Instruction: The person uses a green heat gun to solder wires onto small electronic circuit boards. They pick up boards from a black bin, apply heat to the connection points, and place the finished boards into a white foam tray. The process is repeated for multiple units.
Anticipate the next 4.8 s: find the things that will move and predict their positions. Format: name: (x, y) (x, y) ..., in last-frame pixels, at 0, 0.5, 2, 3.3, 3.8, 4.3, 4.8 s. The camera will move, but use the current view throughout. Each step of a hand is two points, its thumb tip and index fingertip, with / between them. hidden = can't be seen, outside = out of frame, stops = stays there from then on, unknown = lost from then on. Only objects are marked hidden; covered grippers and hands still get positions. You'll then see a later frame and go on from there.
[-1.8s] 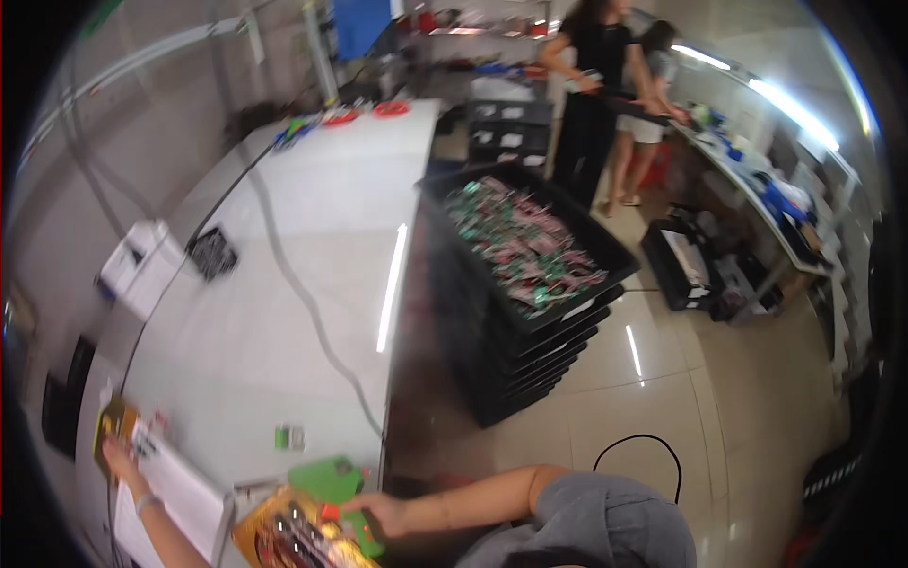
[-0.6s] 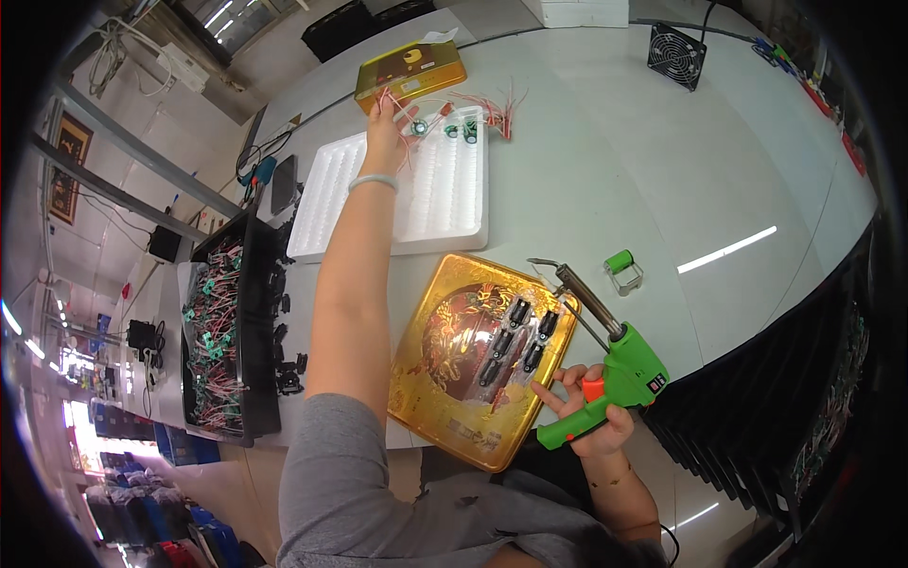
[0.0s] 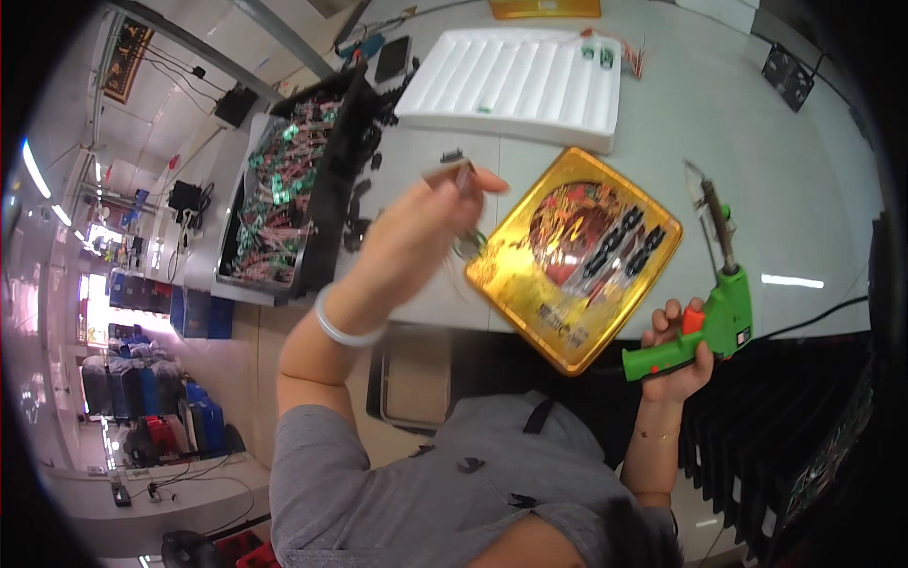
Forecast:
green soldering gun: (726, 315) (659, 366) (621, 321) (664, 326) (704, 375) (699, 361) (703, 369)
green circuit board with wires: (450, 173) (564, 359) (478, 192) hidden hidden (560, 251) (555, 263)
left hand: (447, 186)/(493, 184) (571, 371)/(572, 348) (490, 202)/(483, 202) (476, 218)/(470, 218) (546, 233)/(540, 240) (571, 240)/(566, 247) (582, 263)/(573, 264)
right hand: (705, 346)/(692, 302) (579, 395)/(601, 351) (574, 370)/(578, 330) (618, 370)/(619, 343) (660, 399)/(671, 350) (677, 389)/(660, 348) (685, 399)/(666, 364)

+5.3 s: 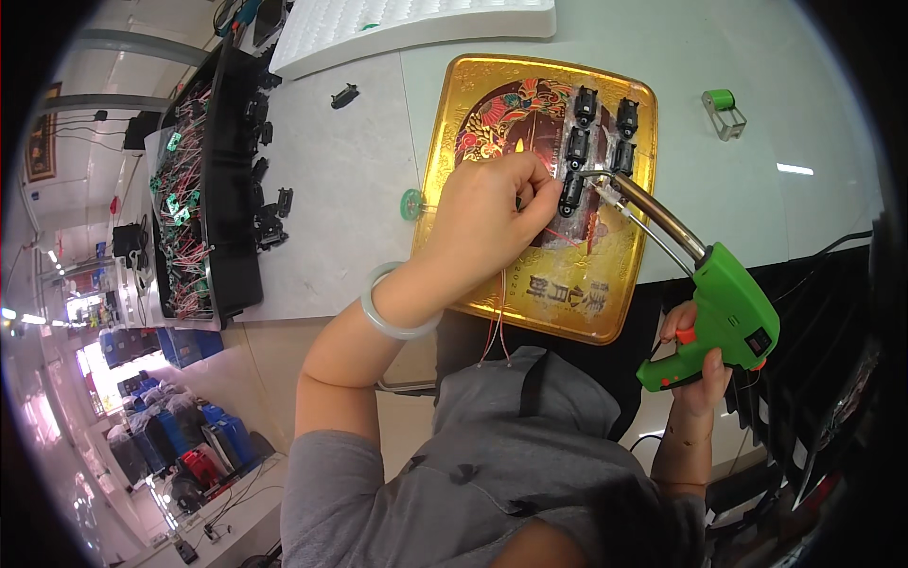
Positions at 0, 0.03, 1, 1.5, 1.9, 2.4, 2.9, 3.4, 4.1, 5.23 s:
green soldering gun: (732, 310) (732, 310) (730, 303) (738, 304) (707, 289) (709, 279) (677, 272) (661, 284) (644, 283) (690, 318)
left hand: (553, 192)/(541, 190) (553, 192)/(542, 190) (555, 193)/(543, 196) (551, 192)/(539, 193) (514, 176)/(512, 184) (500, 158)/(487, 174) (494, 160)/(485, 154) (488, 211)/(493, 199) (493, 216)/(485, 207) (499, 225)/(503, 218)
right hand: (720, 353)/(693, 310) (720, 353)/(693, 310) (720, 343)/(691, 315) (730, 352)/(695, 315) (695, 332)/(669, 297) (701, 325)/(671, 296) (670, 312)/(643, 270) (650, 331)/(626, 276) (625, 330)/(609, 279) (660, 359)/(644, 291)

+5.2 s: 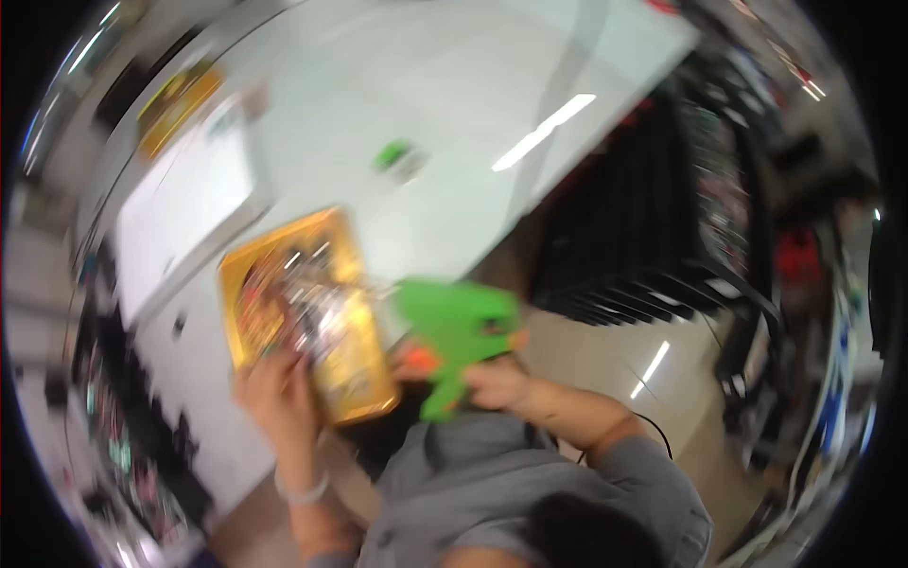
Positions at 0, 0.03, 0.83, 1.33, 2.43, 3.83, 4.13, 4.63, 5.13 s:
green soldering gun: (454, 324) (466, 316) (476, 283) (466, 278) (465, 285) (441, 270) (421, 265) (419, 273) (419, 273)
green circuit board with wires: hidden hidden (274, 349) (277, 347) (276, 347) (272, 349) (285, 344) (280, 348) (84, 447)
small black plastic holder: (313, 320) (313, 320) (313, 320) (313, 320) (313, 320) (313, 320) (313, 320) (313, 320) (105, 421)
left hand: (294, 363)/(292, 358) (298, 362)/(295, 358) (311, 346)/(303, 345) (312, 347)/(305, 338) (313, 348)/(305, 339) (305, 348)/(283, 339) (301, 360)/(277, 355) (292, 346)/(274, 340) (64, 452)/(69, 445)
right hand: (446, 368)/(410, 334) (465, 366)/(418, 332) (515, 306)/(454, 301) (494, 296)/(460, 318) (488, 304)/(464, 327) (489, 289)/(408, 299) (466, 287)/(398, 285) (450, 295)/(389, 296) (451, 296)/(389, 299)

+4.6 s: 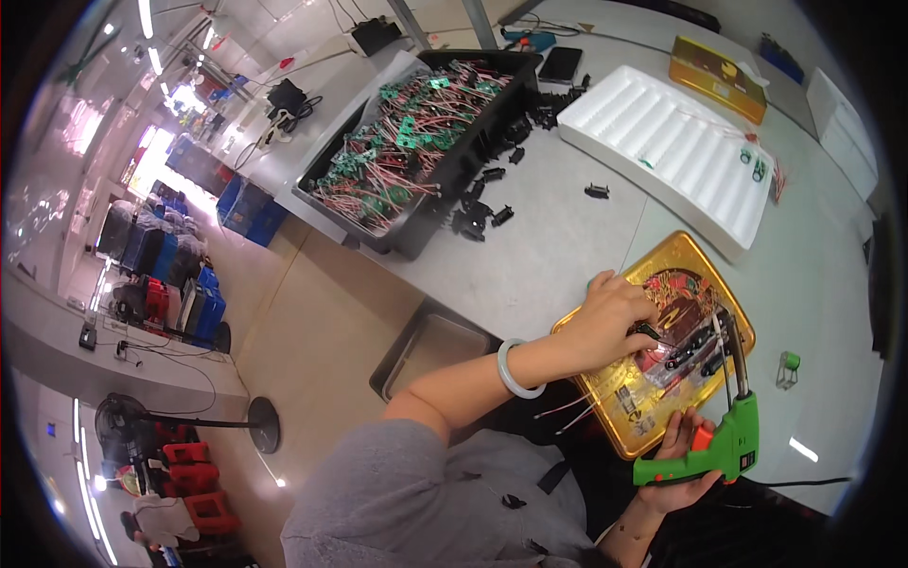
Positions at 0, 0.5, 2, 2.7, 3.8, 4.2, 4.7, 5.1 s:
green soldering gun: (735, 442) (735, 442) (767, 468) (769, 454) (774, 454) (769, 470) (722, 469) (714, 468)
green circuit board with wires: (643, 328) (429, 84) hidden hidden hidden hidden hidden hidden
green circuit board with wires: (746, 156) (746, 156) (746, 156) (755, 141) (695, 57) (601, 298) (595, 454) (589, 431)
small black plastic holder: (680, 356) (510, 126) hidden hidden hidden hidden hidden hidden
left hand: (650, 342)/(648, 320) (405, 51)/(416, 59) (544, 134)/(542, 128) (754, 139)/(741, 132) (659, 45)/(667, 41) (583, 297)/(575, 294) (608, 469)/(606, 449) (610, 459)/(624, 439)
right hand: (721, 470)/(713, 422) (720, 471)/(711, 423) (747, 495)/(748, 442) (755, 484)/(749, 436) (754, 481)/(761, 432) (738, 494)/(745, 437) (642, 464)/(694, 428) (638, 468)/(686, 429)

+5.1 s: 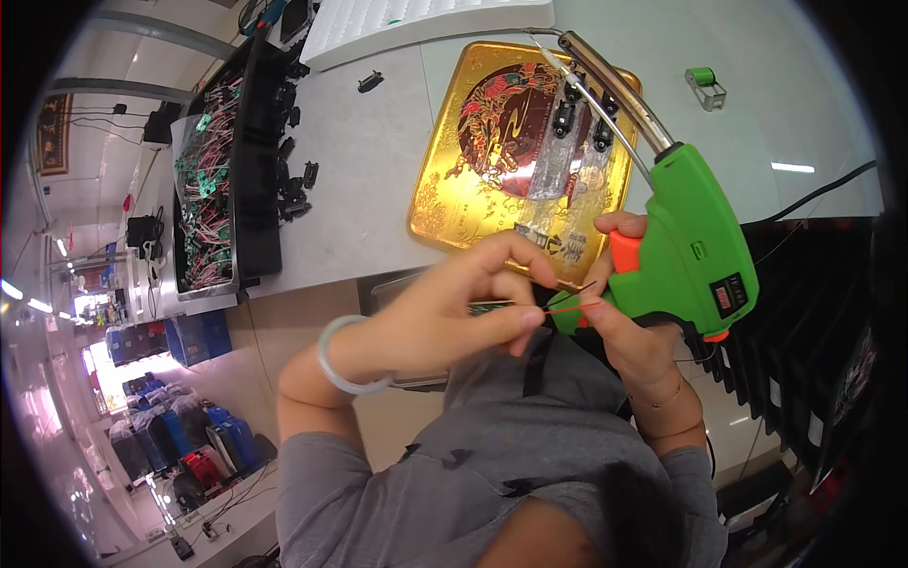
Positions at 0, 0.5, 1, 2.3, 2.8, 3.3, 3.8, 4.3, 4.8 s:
green soldering gun: (692, 244) (707, 221) (739, 245) (752, 251) (752, 250) (753, 250) (773, 258) (767, 257) (742, 243)
gold tin lid: (524, 160) (523, 169) (532, 196) stops
green circuit board with wires: (497, 304) (505, 118) (529, 131) (556, 149) (557, 150) (557, 146) (558, 143) (558, 141) (557, 158)
left hand: (535, 321)/(541, 285) (523, 112)/(516, 118) (556, 147)/(549, 151) (584, 161)/(571, 164) (585, 162)/(573, 161) (585, 161)/(571, 160) (586, 159)/(570, 160) (587, 158)/(570, 159) (581, 179)/(582, 169)
right hand: (593, 305)/(616, 222) (680, 270)/(656, 205) (700, 295)/(686, 238) (770, 298)/(715, 266) (768, 294)/(717, 276) (774, 297)/(717, 280) (790, 311)/(733, 260) (787, 309)/(727, 257) (758, 305)/(694, 240)

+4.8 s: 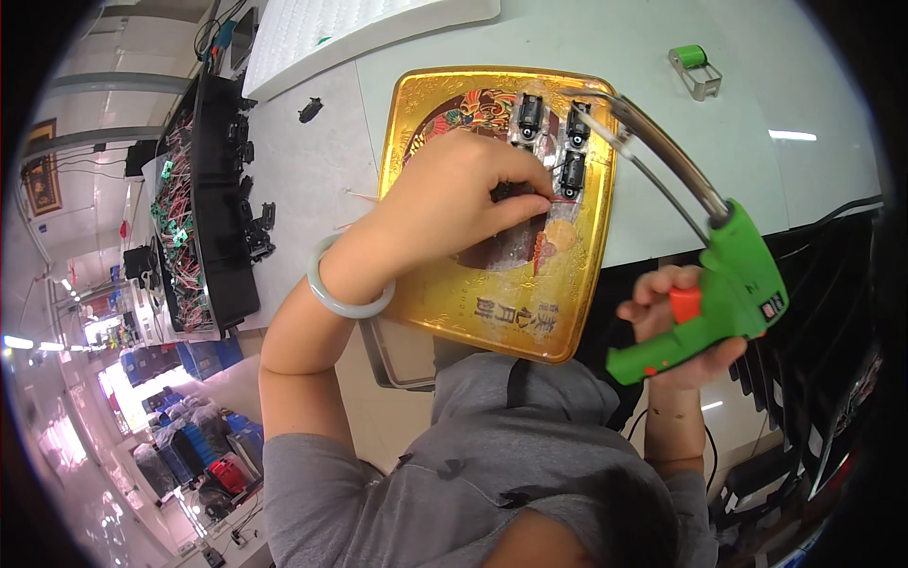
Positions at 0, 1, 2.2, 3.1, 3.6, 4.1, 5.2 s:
green soldering gun: (739, 277) (756, 311) (742, 291) (740, 298) (758, 295) (745, 297) (760, 286)
green circuit board with wires: (504, 189) (486, 184) (489, 186) stops
left hand: (539, 207)/(541, 192) (522, 231)/(507, 232) stops
right hand: (752, 351)/(680, 274) (762, 372)/(700, 317) (762, 344)/(696, 325) (756, 356)/(695, 330) (777, 357)/(709, 302) (766, 350)/(703, 322) (780, 341)/(713, 293)

